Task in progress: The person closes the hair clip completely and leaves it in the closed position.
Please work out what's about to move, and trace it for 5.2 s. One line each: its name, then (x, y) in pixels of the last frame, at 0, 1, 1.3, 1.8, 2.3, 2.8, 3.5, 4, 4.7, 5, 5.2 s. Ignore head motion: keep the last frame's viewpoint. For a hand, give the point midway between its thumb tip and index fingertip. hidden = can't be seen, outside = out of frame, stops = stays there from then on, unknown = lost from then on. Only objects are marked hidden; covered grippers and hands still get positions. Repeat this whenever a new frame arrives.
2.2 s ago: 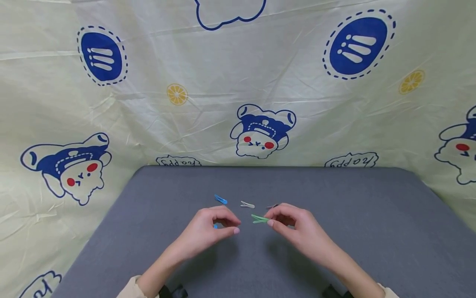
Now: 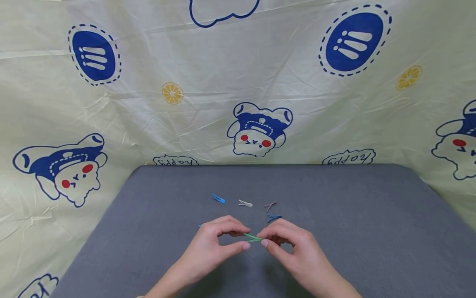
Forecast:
green snap hair clip: (254, 238) (252, 241) (253, 242) (252, 242) (254, 241) (254, 240) (253, 236) (252, 234) (242, 225) (235, 220) (234, 217)
left hand: (259, 238) (257, 238) (257, 240) (257, 241) (258, 242) (257, 241) (258, 239) (257, 236) (247, 226) (240, 220) (238, 218)
right hand: (267, 239) (266, 241) (265, 241) (265, 240) (267, 240) (265, 240) (265, 236) (264, 233) (254, 224) (248, 219) (246, 216)

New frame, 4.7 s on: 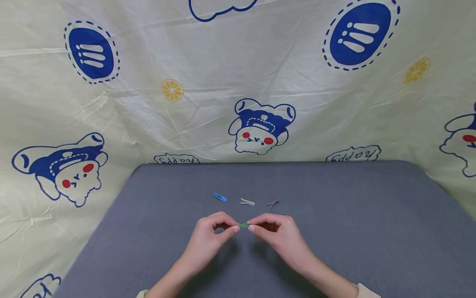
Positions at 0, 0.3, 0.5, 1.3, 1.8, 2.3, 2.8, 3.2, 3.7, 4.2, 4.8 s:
green snap hair clip: (244, 225) (237, 219) (235, 217) (232, 211) (229, 211) (228, 211) (229, 214) (230, 216) (231, 220) (234, 223) (235, 224)
left hand: (249, 226) (242, 220) (240, 218) (236, 212) (234, 212) (233, 211) (232, 214) (232, 216) (234, 220) (236, 223) (237, 224)
right hand: (256, 224) (250, 219) (248, 216) (244, 210) (242, 209) (239, 210) (238, 214) (240, 217) (241, 221) (244, 224) (245, 224)

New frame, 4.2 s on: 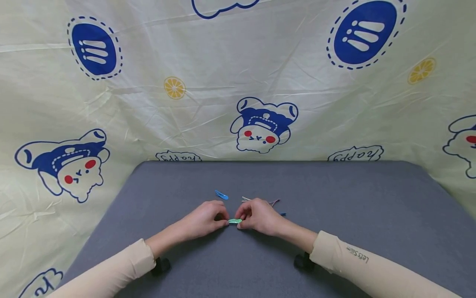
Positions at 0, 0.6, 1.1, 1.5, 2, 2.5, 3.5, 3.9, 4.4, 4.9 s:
left hand: (238, 221) (238, 223) (238, 223) (238, 223) (234, 214) (229, 205) (219, 193) stops
right hand: (245, 222) (246, 222) (246, 223) (246, 223) (247, 219) (245, 210) (238, 195) (237, 194) stops

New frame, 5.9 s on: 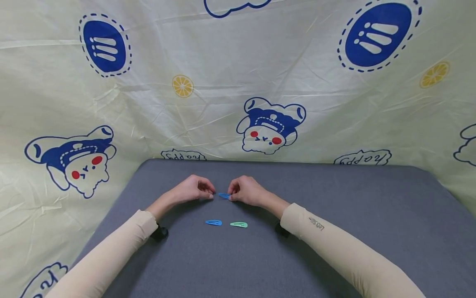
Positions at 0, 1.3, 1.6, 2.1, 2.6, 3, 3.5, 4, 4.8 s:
blue snap hair clip: (225, 196) (228, 195) (228, 193) (232, 192) (239, 193) (247, 198) (256, 205) (261, 211) (269, 226)
left hand: (223, 194) (224, 196) (223, 195) (225, 195) (232, 197) (240, 201) (247, 208) (252, 214) (259, 228)
right hand: (238, 196) (241, 192) (241, 192) (246, 191) (252, 194) (259, 200) (269, 205) (274, 212) (284, 227)

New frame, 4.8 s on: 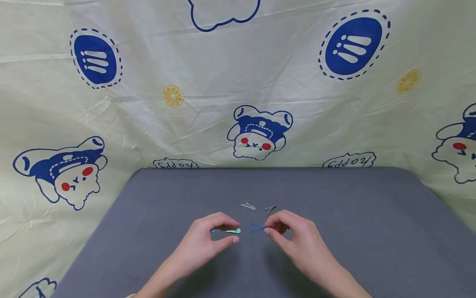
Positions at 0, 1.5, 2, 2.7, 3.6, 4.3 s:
blue snap hair clip: (259, 228) (253, 241) (251, 241) (252, 240) (251, 248) (252, 252)
left hand: (249, 231) (258, 239) (254, 236) (255, 243) (253, 248) (254, 252)
right hand: (273, 229) (267, 240) (263, 244) (266, 240) (266, 250) (267, 252)

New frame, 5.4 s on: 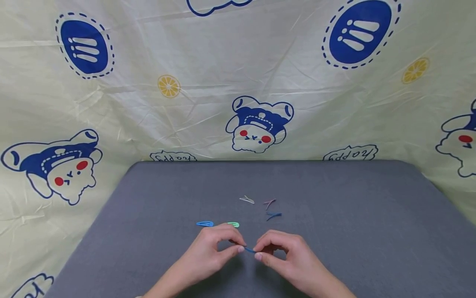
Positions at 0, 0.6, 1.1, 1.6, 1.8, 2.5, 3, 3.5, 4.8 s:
blue snap hair clip: (251, 250) (251, 246) (251, 239) (253, 233) (254, 230) (257, 222) stops
left hand: (253, 247) (255, 245) (254, 238) (256, 232) (256, 230) (259, 222) (257, 221) (257, 220) (260, 225)
right hand: (264, 252) (265, 247) (264, 240) (266, 230) (267, 228) (269, 225) stops

